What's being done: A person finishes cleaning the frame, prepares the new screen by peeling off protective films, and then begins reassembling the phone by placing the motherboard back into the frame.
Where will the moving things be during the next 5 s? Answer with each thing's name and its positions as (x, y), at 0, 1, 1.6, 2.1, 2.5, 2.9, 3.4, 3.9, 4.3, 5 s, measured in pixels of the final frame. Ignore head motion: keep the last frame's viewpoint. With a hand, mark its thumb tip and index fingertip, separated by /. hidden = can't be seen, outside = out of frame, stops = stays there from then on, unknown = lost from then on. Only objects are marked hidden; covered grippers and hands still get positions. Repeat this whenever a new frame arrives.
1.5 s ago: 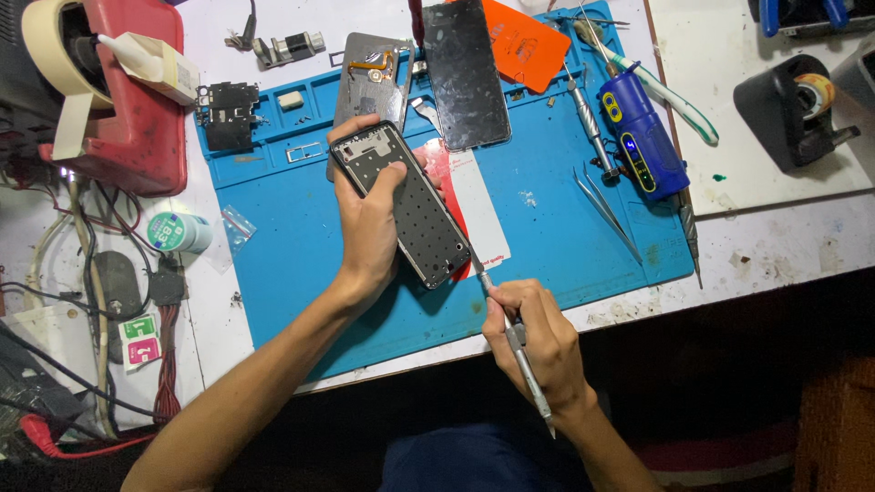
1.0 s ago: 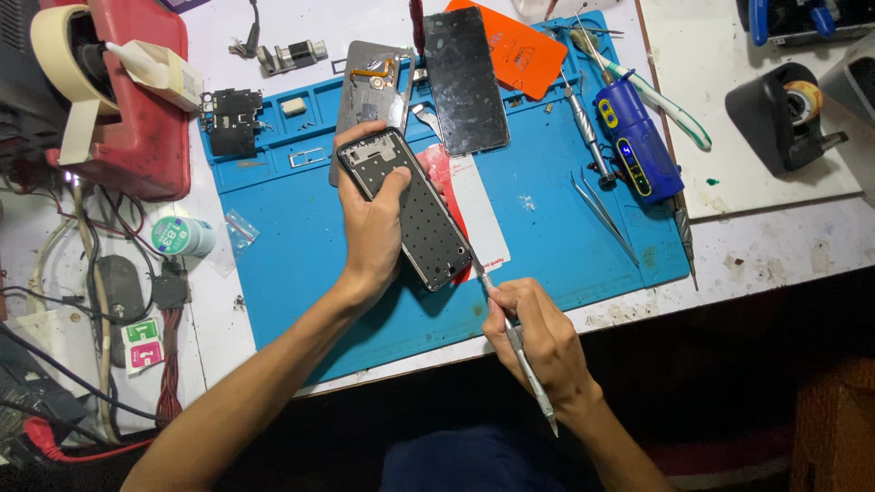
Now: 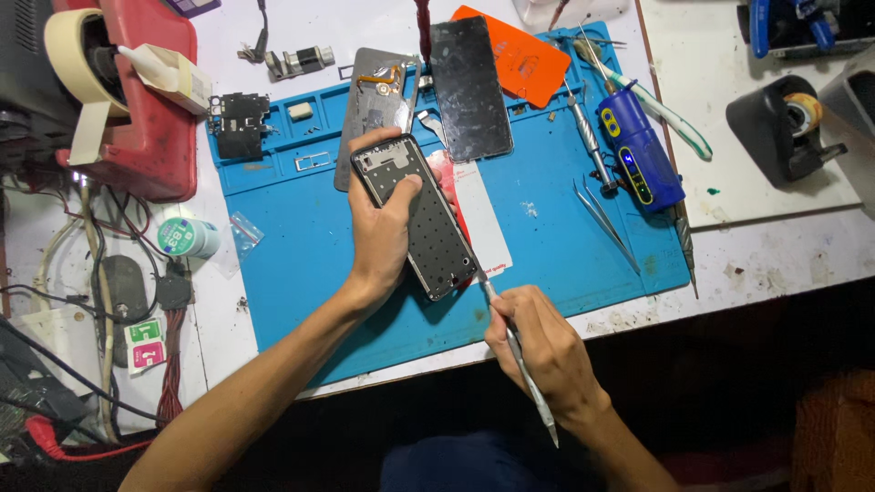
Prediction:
silver precision knife: (520, 357) (494, 314) (507, 347) (501, 326) (509, 346) (489, 304) (483, 295) (475, 268) (472, 257) (502, 348)
right hand: (497, 312)/(495, 312) (473, 266)/(472, 271) (485, 294)/(484, 302) (479, 279)/(480, 286) (486, 296)/(485, 304) (467, 251)/(467, 261) (459, 247)/(462, 258) (446, 224)/(455, 233) (444, 211)/(449, 218) (481, 304)/(484, 310)

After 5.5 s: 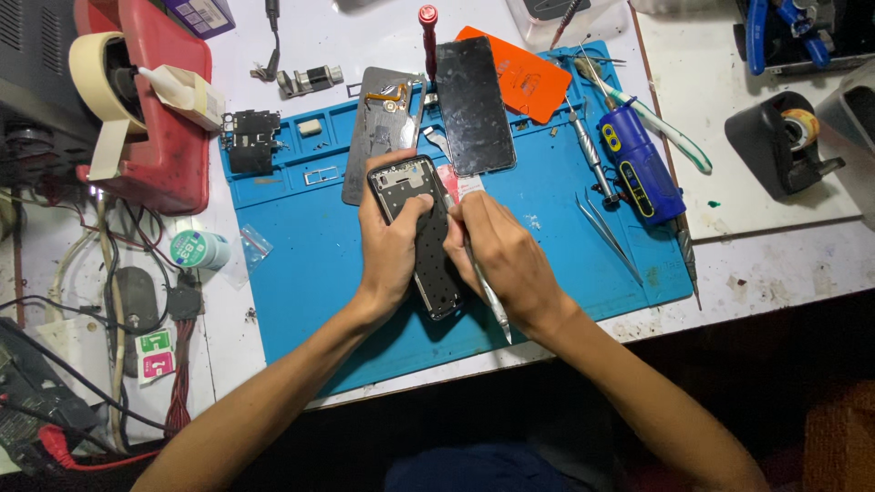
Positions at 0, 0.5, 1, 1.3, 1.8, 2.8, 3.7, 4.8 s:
silver precision knife: (477, 268) (485, 252) (481, 253) (496, 324) (507, 354) (485, 293) (483, 273) (486, 256)
right hand: (453, 218)/(453, 225) (451, 210)/(457, 212) (450, 210)/(455, 210) (472, 273)/(473, 280) (485, 305)/(485, 308) (461, 248)/(465, 255) (456, 229)/(461, 234) (455, 213)/(464, 216)

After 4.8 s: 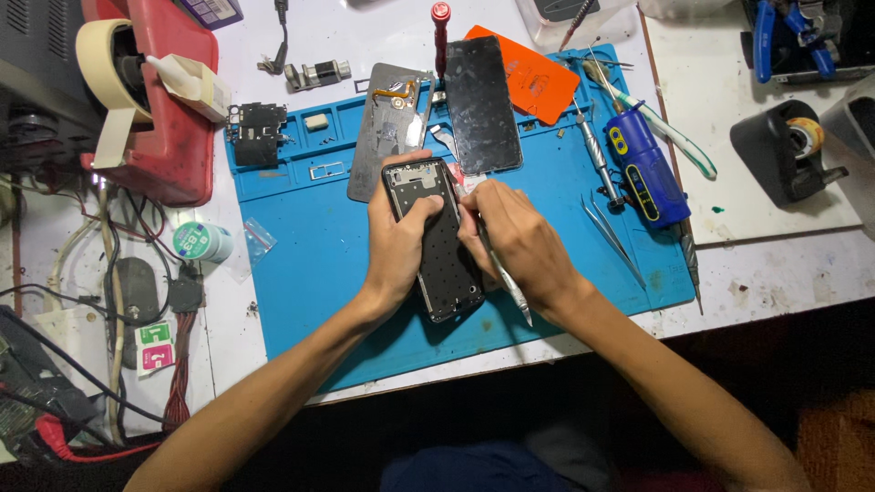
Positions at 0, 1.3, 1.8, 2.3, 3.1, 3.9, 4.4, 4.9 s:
silver precision knife: (492, 254) (517, 250) (501, 264) (498, 270) (495, 247) (523, 348) (519, 322) (509, 316)
left hand: (434, 200)/(429, 150) (413, 192)/(420, 154) (381, 169)/(419, 148) stops
right hand: (463, 211)/(471, 214) (481, 209)/(487, 199) (469, 229)/(475, 223) (466, 226)/(467, 226) (459, 208)/(460, 208) (488, 302)/(493, 310) (483, 278)/(488, 283) (478, 268)/(482, 276)

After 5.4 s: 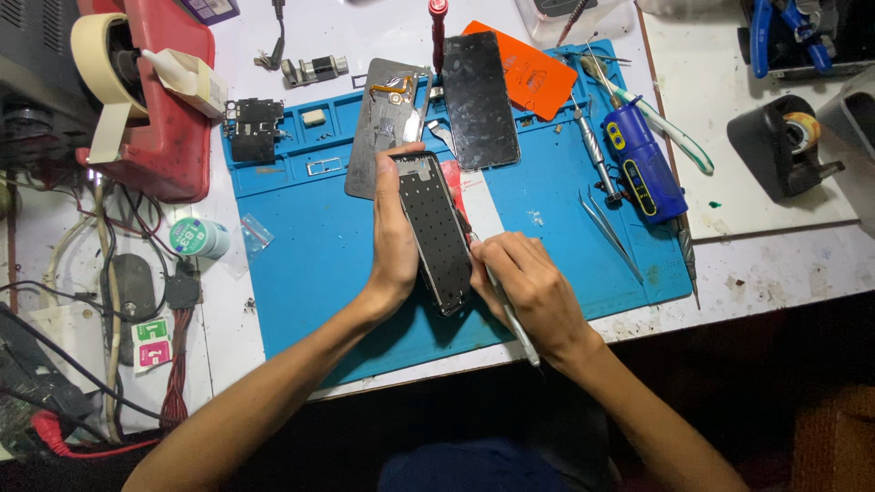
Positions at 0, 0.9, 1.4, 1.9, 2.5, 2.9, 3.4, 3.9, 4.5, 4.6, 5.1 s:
silver precision knife: (503, 299) (508, 314) (509, 311) (509, 299) (508, 302) (512, 318) (507, 303) (526, 345) (507, 303) (507, 307) (530, 359)
left hand: (380, 168)/(420, 149) (375, 166)/(417, 148) (376, 165)/(418, 147) (375, 165)/(417, 146) (383, 168)/(422, 148) (373, 170)/(412, 150) (377, 169)/(420, 149) (373, 162)/(414, 139) (371, 164)/(411, 142) (365, 161)/(406, 138) (358, 159)/(402, 138)
right hand: (473, 257)/(476, 267) (477, 266)/(483, 284) (480, 266)/(487, 284) (473, 257)/(479, 274) (476, 257)/(480, 269) (481, 269)/(487, 278) (475, 261)/(477, 267) (491, 301)/(493, 308) (476, 266)/(475, 266) (475, 267)/(473, 267) (499, 328)/(500, 316)

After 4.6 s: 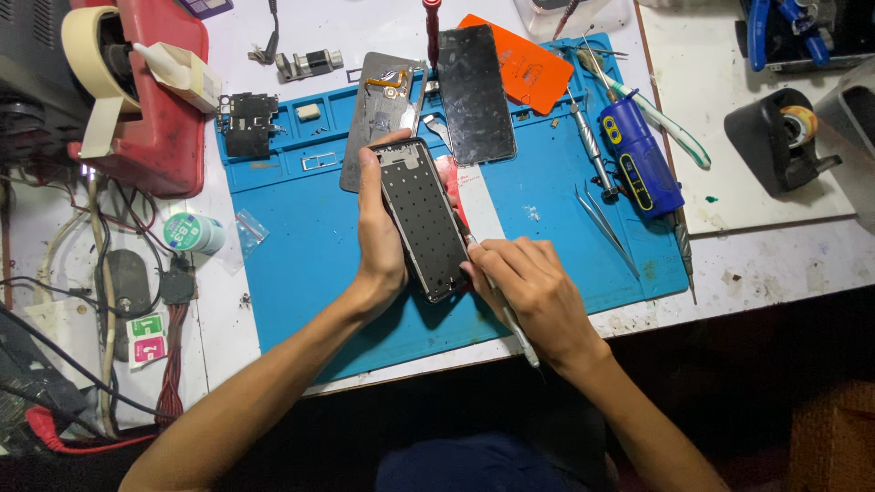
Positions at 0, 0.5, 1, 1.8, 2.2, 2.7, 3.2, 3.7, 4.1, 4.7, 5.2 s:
black phone frame: (421, 219) (419, 213) (443, 233) (450, 244) (449, 242) (446, 252) (443, 265) (445, 270) (450, 278) (452, 198) (423, 211)
silver precision knife: (502, 302) (525, 354) (525, 274) (549, 260) (552, 254) (567, 248) (580, 235) (587, 196) (569, 170) (574, 261) (527, 342)
left hand: (359, 155)/(401, 133) (352, 153)/(396, 132) (389, 156)/(454, 143) (416, 155)/(498, 161) (421, 158)/(502, 164) (430, 160)/(510, 182) (419, 157)/(514, 237) (430, 155)/(515, 246) (446, 163)/(516, 249) (455, 181)/(457, 153) (438, 183)/(401, 114)
right hand: (470, 261)/(468, 261) (494, 323)/(495, 311) (504, 249)/(502, 229) (521, 224)/(519, 214) (523, 223)/(521, 216) (523, 218)/(518, 214) (527, 216)/(527, 213) (524, 207)/(511, 196) (520, 189)/(516, 184) (511, 241)/(542, 248) (500, 306)/(490, 282)

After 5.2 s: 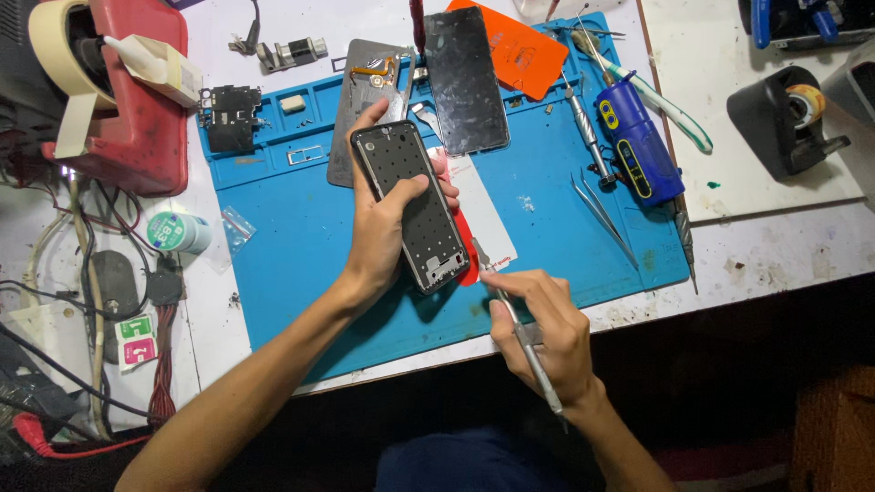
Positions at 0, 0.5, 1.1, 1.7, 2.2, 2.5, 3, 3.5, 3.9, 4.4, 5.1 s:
silver precision knife: (522, 339) (505, 315) (501, 293) (513, 306) (513, 353) (512, 352) (513, 350) (512, 351) (505, 349) (509, 344) (503, 328)
left hand: (426, 176)/(385, 104) (421, 190)/(392, 119) (419, 193)/(398, 122) (418, 193)/(397, 123) (419, 191)/(393, 127) (417, 189)/(391, 127) (415, 191)/(389, 128) (415, 191)/(389, 128) (414, 193)/(386, 132) (409, 191)/(380, 127) (406, 189)/(381, 127)
right hand: (494, 303)/(483, 278) (479, 282)/(479, 273) (468, 258)/(467, 251) (478, 273)/(481, 267) (484, 317)/(491, 308) (486, 313)/(490, 303) (487, 314)/(493, 304) (487, 314)/(491, 304) (491, 308)/(486, 302) (485, 298)/(480, 296) (477, 281)/(474, 285)

